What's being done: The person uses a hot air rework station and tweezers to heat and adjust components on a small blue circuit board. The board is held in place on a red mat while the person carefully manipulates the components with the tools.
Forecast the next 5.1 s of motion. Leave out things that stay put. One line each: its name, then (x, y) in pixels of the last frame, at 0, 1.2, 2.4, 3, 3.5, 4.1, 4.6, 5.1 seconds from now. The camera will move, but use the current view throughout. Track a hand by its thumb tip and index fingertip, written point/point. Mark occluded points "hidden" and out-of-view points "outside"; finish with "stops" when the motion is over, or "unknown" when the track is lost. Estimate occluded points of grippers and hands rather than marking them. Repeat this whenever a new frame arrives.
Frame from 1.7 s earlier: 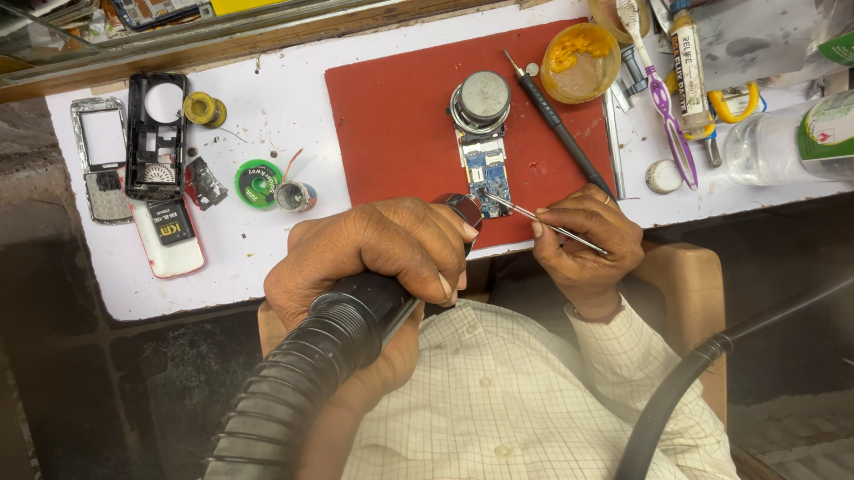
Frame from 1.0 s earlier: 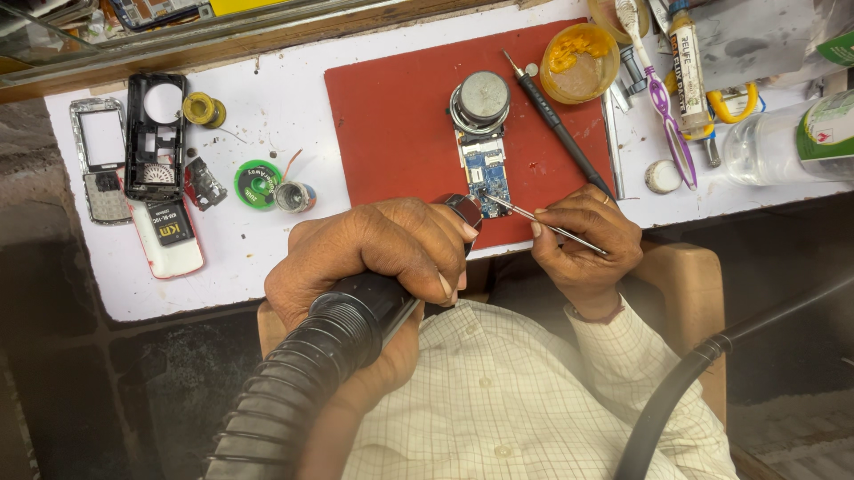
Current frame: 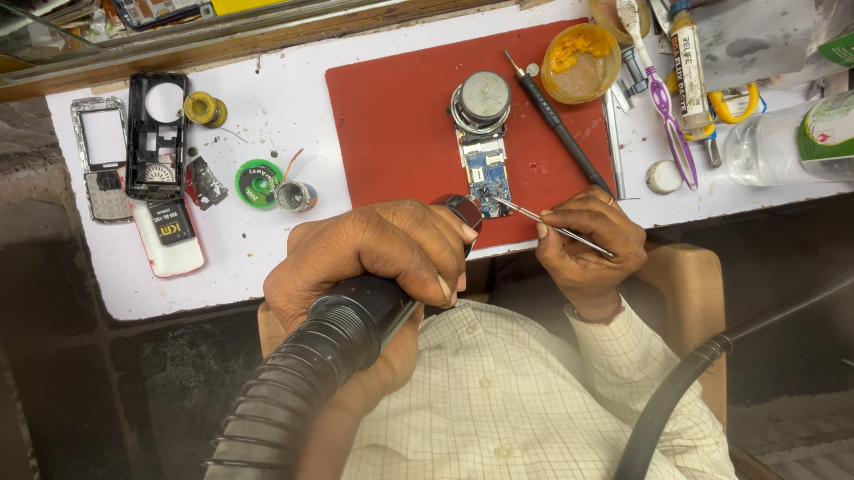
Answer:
black hot air gun with ribbed hose: (371, 305) (374, 302) (375, 300) (378, 300) stops
left hand: (453, 258)/(423, 290) (459, 266)/(426, 284) (457, 259)/(426, 287) (459, 252)/(427, 290) (460, 244)/(430, 285) (462, 246)/(429, 282) (467, 226)/(431, 274) (474, 242)/(426, 284)

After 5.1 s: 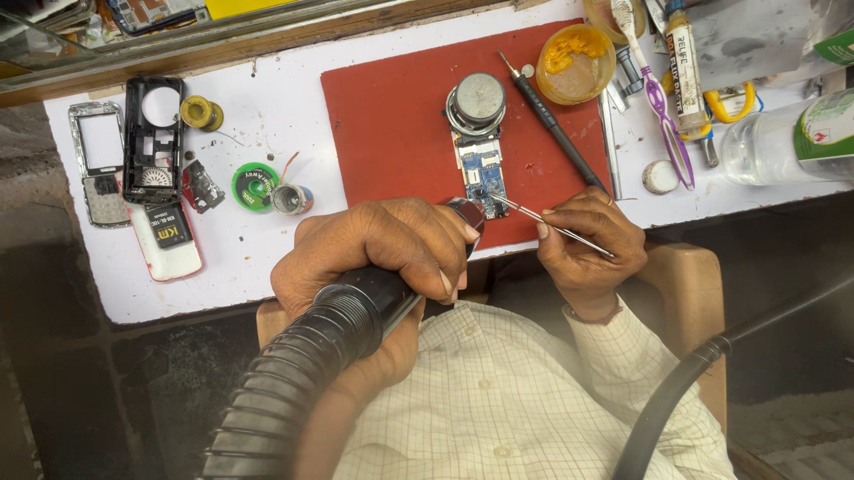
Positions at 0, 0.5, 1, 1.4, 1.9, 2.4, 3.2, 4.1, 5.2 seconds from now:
left hand: (467, 244)/(420, 285) (468, 244)/(420, 282) (476, 258)/(424, 277) (470, 249)/(424, 281) (475, 255)/(426, 276) (458, 230)/(428, 275) (460, 222)/(439, 264) (470, 244)/(425, 279) (468, 236)/(424, 275)

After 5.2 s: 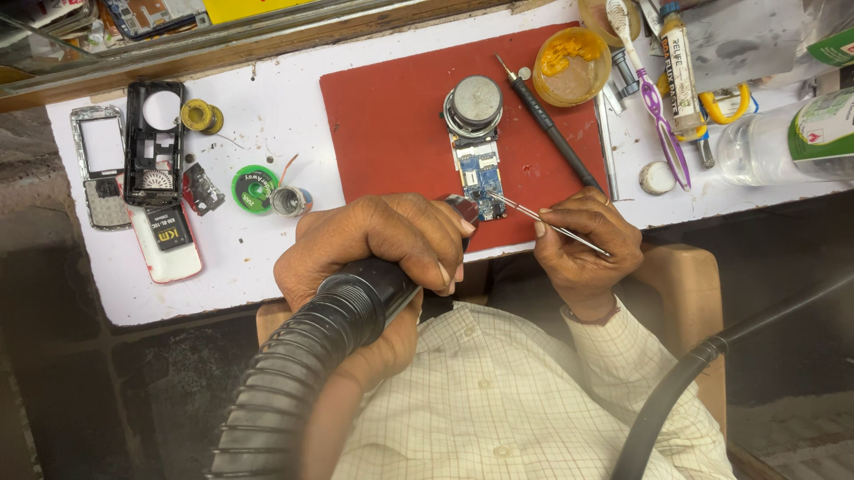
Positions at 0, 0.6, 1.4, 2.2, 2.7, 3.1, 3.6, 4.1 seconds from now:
metal tweezers: (551, 225) (539, 308) (537, 283) stops
left hand: (464, 236)/(421, 274) (469, 241)/(423, 269) (465, 243)/(420, 263) (457, 235)/(423, 264) (456, 225)/(425, 257) (465, 229)/(428, 257) (466, 232)/(429, 254) (474, 238)/(435, 259)
right hand: (538, 215)/(548, 210) (531, 306)/(537, 299) (529, 281)/(530, 274) stops

